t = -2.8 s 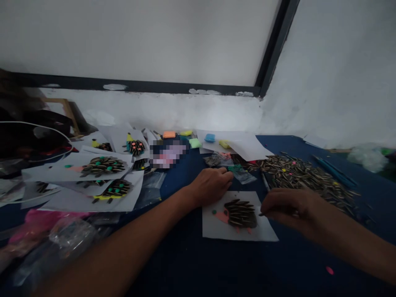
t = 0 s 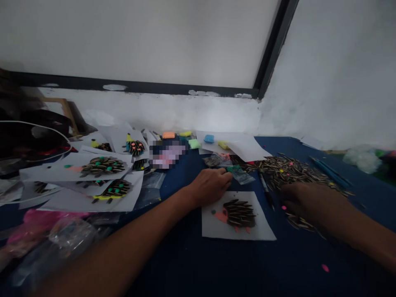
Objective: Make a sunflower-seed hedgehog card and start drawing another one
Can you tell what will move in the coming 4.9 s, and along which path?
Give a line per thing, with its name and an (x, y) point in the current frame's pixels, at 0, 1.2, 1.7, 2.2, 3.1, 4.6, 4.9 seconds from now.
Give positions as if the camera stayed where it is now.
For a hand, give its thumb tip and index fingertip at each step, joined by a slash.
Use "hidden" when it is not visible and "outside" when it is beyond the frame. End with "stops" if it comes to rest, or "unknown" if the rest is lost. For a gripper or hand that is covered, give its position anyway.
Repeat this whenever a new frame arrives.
striped sunflower seed: hidden (269, 192) (265, 195) (260, 221) (251, 219) hidden hidden
right hand: (288, 199)/(289, 207) (271, 195)/(274, 198) (266, 195)/(269, 202) (266, 215)/(262, 223) (258, 216)/(251, 223) (292, 203)/(290, 207) (289, 202)/(289, 209)

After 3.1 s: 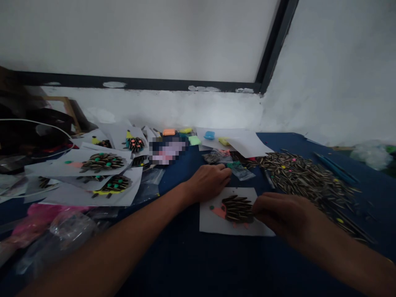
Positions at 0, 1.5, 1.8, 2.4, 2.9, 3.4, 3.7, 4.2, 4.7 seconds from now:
striped sunflower seed: hidden hidden hidden hidden (268, 205) (260, 208) (260, 206) hidden hidden
right hand: (257, 211)/(250, 219) (293, 199)/(291, 204) (290, 198)/(290, 205) (295, 207)/(295, 214) (272, 203)/(268, 208) (271, 205)/(260, 212) (269, 203)/(261, 212) (294, 190)/(287, 196) (299, 200)/(293, 200)

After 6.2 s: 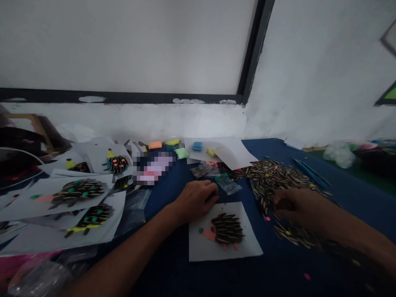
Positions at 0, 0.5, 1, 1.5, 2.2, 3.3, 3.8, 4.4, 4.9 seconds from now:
right hand: (277, 211)/(277, 213) (271, 207)/(269, 209) (267, 187)/(280, 199) (259, 192)/(255, 194) (263, 194)/(261, 198) (253, 200)/(249, 204) (280, 191)/(268, 190) (262, 197)/(264, 201) (261, 187)/(257, 190)

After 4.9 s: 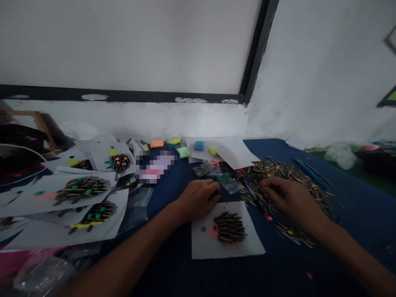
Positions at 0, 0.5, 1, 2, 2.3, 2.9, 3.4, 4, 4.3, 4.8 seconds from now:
striped sunflower seed: hidden hidden hidden hidden hidden hidden (250, 192) (255, 207) (247, 201) (255, 211)
right hand: (263, 187)/(259, 189) (261, 189)/(255, 191) (251, 196)/(245, 198) (265, 194)/(256, 193) (267, 190)/(264, 193) (266, 190)/(262, 192) (251, 197)/(252, 198) (255, 200)/(254, 205) (253, 199)/(246, 203) (260, 210)/(255, 215)

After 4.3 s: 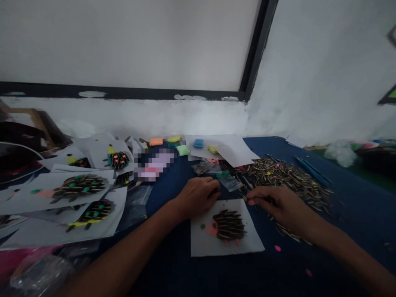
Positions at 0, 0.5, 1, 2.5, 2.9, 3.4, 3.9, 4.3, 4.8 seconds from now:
striped sunflower seed: (247, 199) (254, 209) (255, 209) (240, 216) (239, 217) (241, 216) (239, 217) (238, 218) hidden
right hand: (252, 197)/(245, 201) (260, 208)/(255, 213) (259, 206)/(253, 212) (246, 213)/(241, 220) (246, 216)/(245, 227) (247, 213)/(242, 222) (247, 214)/(242, 225) (246, 216)/(244, 225) (251, 215)/(229, 213)

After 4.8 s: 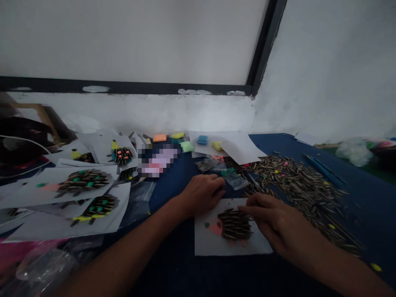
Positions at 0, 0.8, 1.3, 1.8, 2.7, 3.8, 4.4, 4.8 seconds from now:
right hand: (259, 216)/(235, 213) (257, 215)/(235, 213) (256, 217)/(230, 209) (255, 215)/(228, 208) (246, 214)/(225, 213) (294, 212)/(287, 218) (303, 225)/(299, 231) (294, 211)/(293, 217)

